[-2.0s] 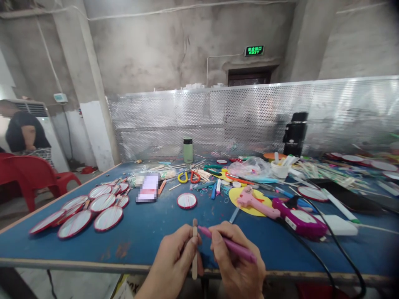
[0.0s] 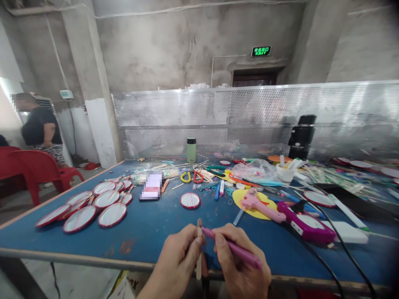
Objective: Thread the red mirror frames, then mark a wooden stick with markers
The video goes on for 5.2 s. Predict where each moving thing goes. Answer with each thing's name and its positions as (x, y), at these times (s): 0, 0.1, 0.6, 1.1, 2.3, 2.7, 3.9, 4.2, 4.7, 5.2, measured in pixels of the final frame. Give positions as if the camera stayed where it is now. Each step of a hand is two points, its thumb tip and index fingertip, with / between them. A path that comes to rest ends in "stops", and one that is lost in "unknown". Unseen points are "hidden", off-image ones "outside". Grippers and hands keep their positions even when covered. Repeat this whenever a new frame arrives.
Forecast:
wooden craft stick: (199, 249) (199, 249) (199, 248) (199, 249) (199, 249) (199, 249) (198, 248) (198, 248) (202, 242) (198, 247)
pink marker: (231, 247) (231, 247) (232, 245) (230, 245) (231, 245) (231, 246) (237, 241) (236, 240) (237, 231) (230, 234)
right hand: (218, 234)/(209, 241) (218, 234)/(209, 242) (219, 232)/(211, 240) (217, 234)/(209, 240) (219, 232)/(210, 240) (219, 232)/(210, 240) (227, 229)/(215, 235) (225, 227)/(216, 233) (223, 219)/(215, 225) (218, 224)/(211, 233)

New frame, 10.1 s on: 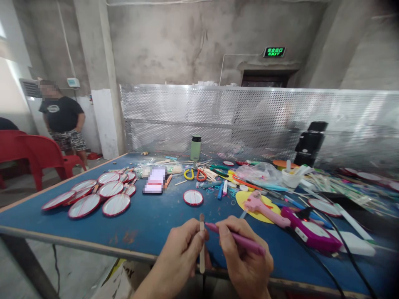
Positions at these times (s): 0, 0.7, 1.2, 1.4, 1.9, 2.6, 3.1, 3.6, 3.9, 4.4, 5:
pink marker: (235, 238) (235, 238) (238, 239) (255, 233) (277, 211) (281, 208) (273, 208) (270, 215) (281, 220) (249, 220) (238, 231)
right hand: (223, 224)/(216, 234) (223, 224)/(215, 233) (224, 225)/(217, 230) (234, 215)/(231, 204) (250, 200)/(257, 193) (254, 196)/(263, 190) (248, 197)/(256, 191) (245, 202)/(249, 197) (250, 204)/(255, 198) (235, 213)/(226, 203) (227, 220)/(220, 225)

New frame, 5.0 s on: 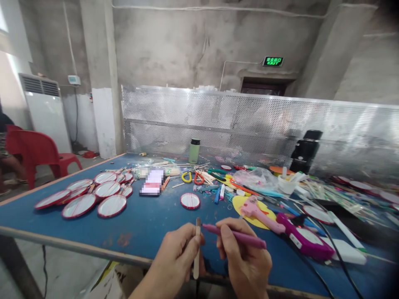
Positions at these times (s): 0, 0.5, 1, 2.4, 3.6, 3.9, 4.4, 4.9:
right hand: (223, 225)/(217, 229) (224, 227)/(215, 233) (221, 230)/(212, 237) (220, 230)/(212, 235) (218, 230)/(209, 240) stops

